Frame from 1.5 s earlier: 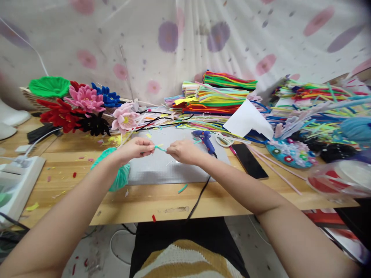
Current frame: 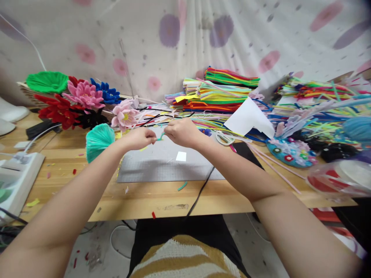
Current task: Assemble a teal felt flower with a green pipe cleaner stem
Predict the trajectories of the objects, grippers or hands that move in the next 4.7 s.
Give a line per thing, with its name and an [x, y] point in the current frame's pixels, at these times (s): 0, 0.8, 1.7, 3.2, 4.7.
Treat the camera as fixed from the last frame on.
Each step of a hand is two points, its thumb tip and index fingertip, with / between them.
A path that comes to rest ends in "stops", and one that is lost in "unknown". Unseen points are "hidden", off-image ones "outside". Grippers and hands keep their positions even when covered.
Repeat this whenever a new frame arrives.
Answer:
teal flower with pipe cleaner stem: [100, 141] [109, 142] [108, 145] [118, 159] [163, 180]
left hand: [156, 141]/[152, 144] [158, 138]/[154, 143] [163, 150]/[157, 155] [170, 139]/[168, 138] [158, 125]/[158, 129]
right hand: [165, 133]/[168, 136] [166, 142]/[169, 144] [167, 140]/[166, 141] [164, 142]/[166, 145] [167, 137]/[169, 136]

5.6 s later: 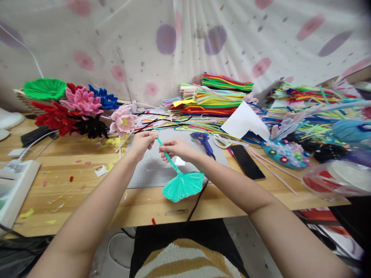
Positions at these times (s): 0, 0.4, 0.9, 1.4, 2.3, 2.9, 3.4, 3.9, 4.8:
teal flower with pipe cleaner stem: [182, 184] [184, 171] [176, 169] [161, 182] [127, 176] [104, 164] [104, 159] [101, 155] [102, 158]
left hand: [159, 135]/[155, 139] [152, 132]/[149, 136] [142, 134]/[144, 134] [148, 128]/[146, 135] [155, 134]/[154, 139] [156, 143]/[156, 148] [149, 138]/[149, 140] [156, 153]/[153, 158] [153, 146]/[151, 152]
right hand: [160, 149]/[161, 152] [158, 144]/[159, 150] [152, 144]/[152, 149] [146, 146]/[149, 151] [162, 139]/[162, 142] [155, 150]/[156, 153] [157, 142]/[160, 145] [156, 142]/[159, 143] [153, 147]/[155, 150]

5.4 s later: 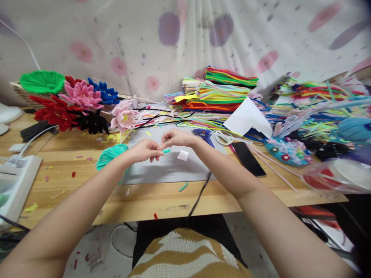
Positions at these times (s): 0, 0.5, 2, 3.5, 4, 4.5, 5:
teal flower with pipe cleaner stem: [112, 154] [115, 157] [148, 190] [159, 181] [155, 177] [158, 173] [160, 172]
left hand: [165, 154]/[159, 157] [160, 148]/[158, 147] [166, 148]/[164, 146] [167, 134]/[169, 132] [171, 136]/[169, 131] [164, 133]/[164, 130] [163, 138]/[165, 133]
right hand: [161, 150]/[163, 148] [164, 140]/[165, 139] [164, 139]/[168, 142] [165, 131]/[167, 133] [164, 131]/[165, 134] [168, 134]/[167, 135] [202, 145]/[210, 145]

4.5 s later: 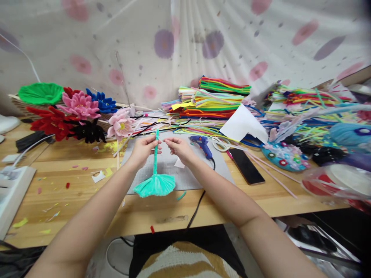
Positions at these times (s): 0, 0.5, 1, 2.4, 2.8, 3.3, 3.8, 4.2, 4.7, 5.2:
blue hot glue gun: [202, 143] [201, 141] [195, 135] [186, 145] [186, 145] [186, 145] [188, 144] [187, 145] [188, 144] [202, 138]
left hand: [161, 141]/[161, 138] [161, 146]/[162, 141] [163, 150]/[163, 146] [168, 152]/[168, 150] [168, 152]/[168, 149] [168, 151]/[168, 150] [167, 151]/[167, 147] stops
right hand: [165, 142]/[164, 143] [199, 152]/[208, 151] [191, 141]/[193, 141] [181, 149]/[186, 155] [180, 149]/[184, 154] [181, 149]/[184, 154] [182, 149]/[187, 155] [181, 149]/[185, 155] [184, 148]/[187, 154] [197, 141]/[201, 141]

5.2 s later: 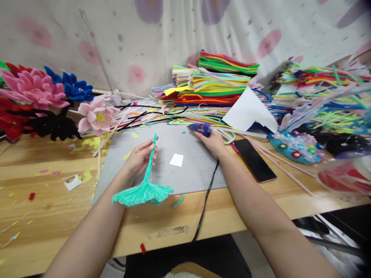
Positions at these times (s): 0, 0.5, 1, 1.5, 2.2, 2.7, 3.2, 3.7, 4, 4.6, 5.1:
teal flower with pipe cleaner stem: [144, 192] [149, 193] [149, 195] [142, 199] [133, 204] [104, 189] [106, 168] [99, 167] [98, 165] [99, 160] [99, 163]
left hand: [157, 147]/[158, 141] [159, 149]/[161, 142] [158, 150]/[161, 140] [156, 149]/[157, 137] [152, 149]/[150, 145] [147, 148]/[145, 141] [144, 142]/[150, 138] [143, 142]/[148, 140] stops
right hand: [196, 133]/[200, 132] [171, 138]/[178, 135] [154, 142]/[156, 131] [156, 144]/[156, 135] [152, 144]/[154, 134] [151, 143]/[158, 136] [157, 135]/[164, 133] [155, 139]/[163, 137] [156, 139]/[164, 139] [156, 141]/[162, 140] [156, 141]/[160, 137]

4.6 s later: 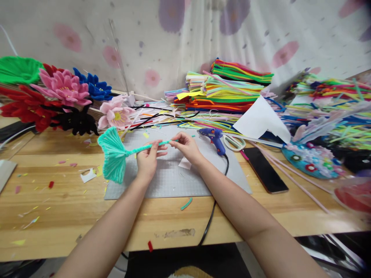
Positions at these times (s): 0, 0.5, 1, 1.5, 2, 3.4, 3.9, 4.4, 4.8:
teal flower with pipe cleaner stem: [116, 155] [116, 158] [118, 158] [121, 156] [122, 150] [118, 149] [118, 148] [117, 147] [116, 151]
left hand: [158, 140]/[161, 142] [157, 141]/[160, 141] [157, 141]/[160, 142] [160, 143]/[165, 145] [168, 142]/[165, 141] [170, 142]/[162, 145] [170, 142]/[162, 146] [169, 143]/[162, 146] [167, 144]/[161, 144]

